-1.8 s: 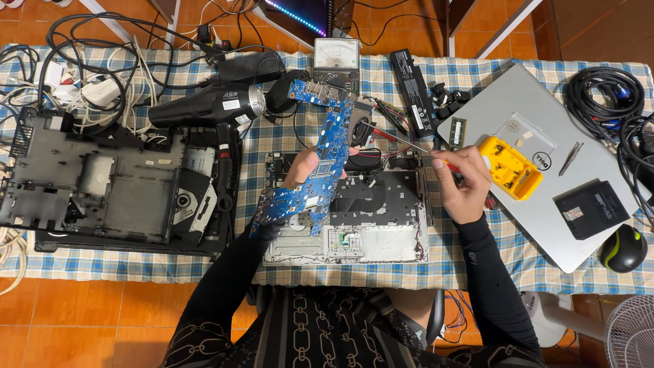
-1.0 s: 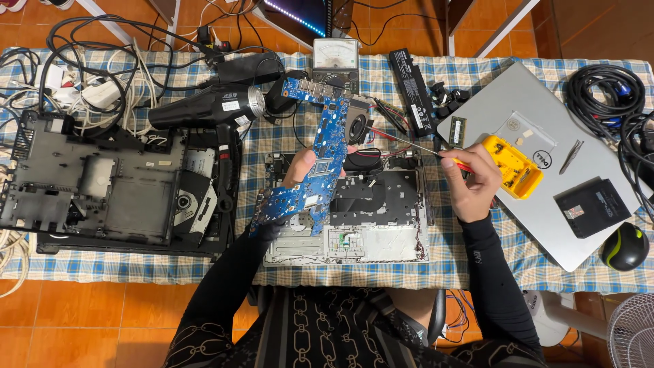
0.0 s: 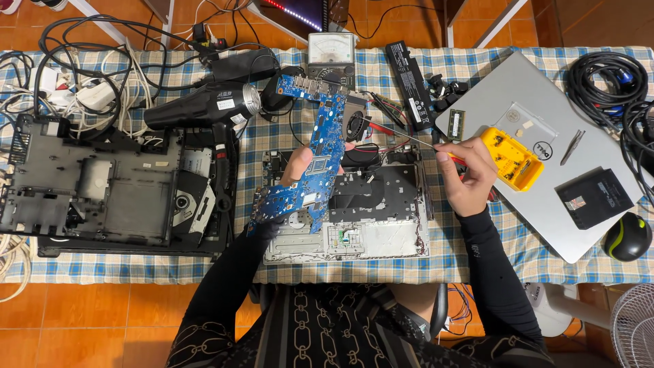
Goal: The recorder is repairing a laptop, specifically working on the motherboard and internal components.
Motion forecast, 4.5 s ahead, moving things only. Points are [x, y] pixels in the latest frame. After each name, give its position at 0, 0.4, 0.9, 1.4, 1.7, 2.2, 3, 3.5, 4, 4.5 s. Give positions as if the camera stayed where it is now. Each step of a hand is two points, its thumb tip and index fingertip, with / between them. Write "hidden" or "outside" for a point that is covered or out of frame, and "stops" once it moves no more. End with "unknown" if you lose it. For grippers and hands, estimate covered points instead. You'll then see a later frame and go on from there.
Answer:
blue laptop motherboard with fan: [320, 153] [321, 154] [319, 154] [320, 154] [320, 154] [320, 153] [301, 144] [290, 127] [272, 123] [277, 125]
screwdriver with red and yellow handle: [429, 146] [430, 148] [429, 147] [432, 147] [431, 146] [430, 150] [435, 127] [442, 129] [466, 208] [448, 223]
left hand: [305, 148]/[341, 144] [305, 149]/[341, 145] [304, 149]/[340, 145] [303, 147]/[341, 144] [305, 148]/[342, 149] [304, 146]/[342, 144] [279, 134]/[325, 123] [256, 123]/[314, 98] [239, 121]/[283, 90] [242, 122]/[291, 93]
right hand: [439, 153]/[441, 147] [438, 155]/[439, 149] [440, 152]/[440, 148] [441, 152]/[442, 147] [439, 153]/[440, 146] [437, 155]/[437, 149] [454, 140]/[450, 124] [449, 140]/[448, 125] [464, 227]/[472, 212] [444, 230]/[451, 214]

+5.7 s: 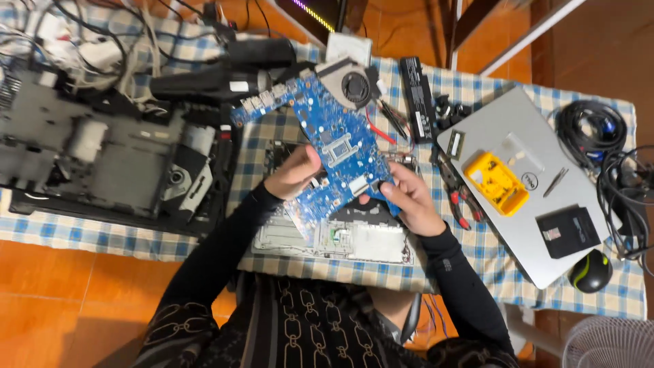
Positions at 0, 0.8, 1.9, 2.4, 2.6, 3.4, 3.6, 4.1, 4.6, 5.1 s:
blue laptop motherboard with fan: [332, 142] [333, 129] [339, 134] [342, 136] [343, 137] [346, 143] [349, 146] [351, 152] stops
left hand: [313, 157]/[314, 168] [327, 147]/[333, 134] [335, 160]/[339, 136] [343, 163]/[350, 149] [342, 165]/[347, 152] [345, 171]/[346, 159] [346, 177]/[346, 165] [349, 186]/[350, 171] stops
right hand: [383, 186]/[367, 168] [397, 169]/[383, 173] [396, 165]/[377, 173] [377, 175]/[372, 167] [380, 174]/[376, 164] [380, 173]/[379, 161] [381, 172]/[378, 164] stops

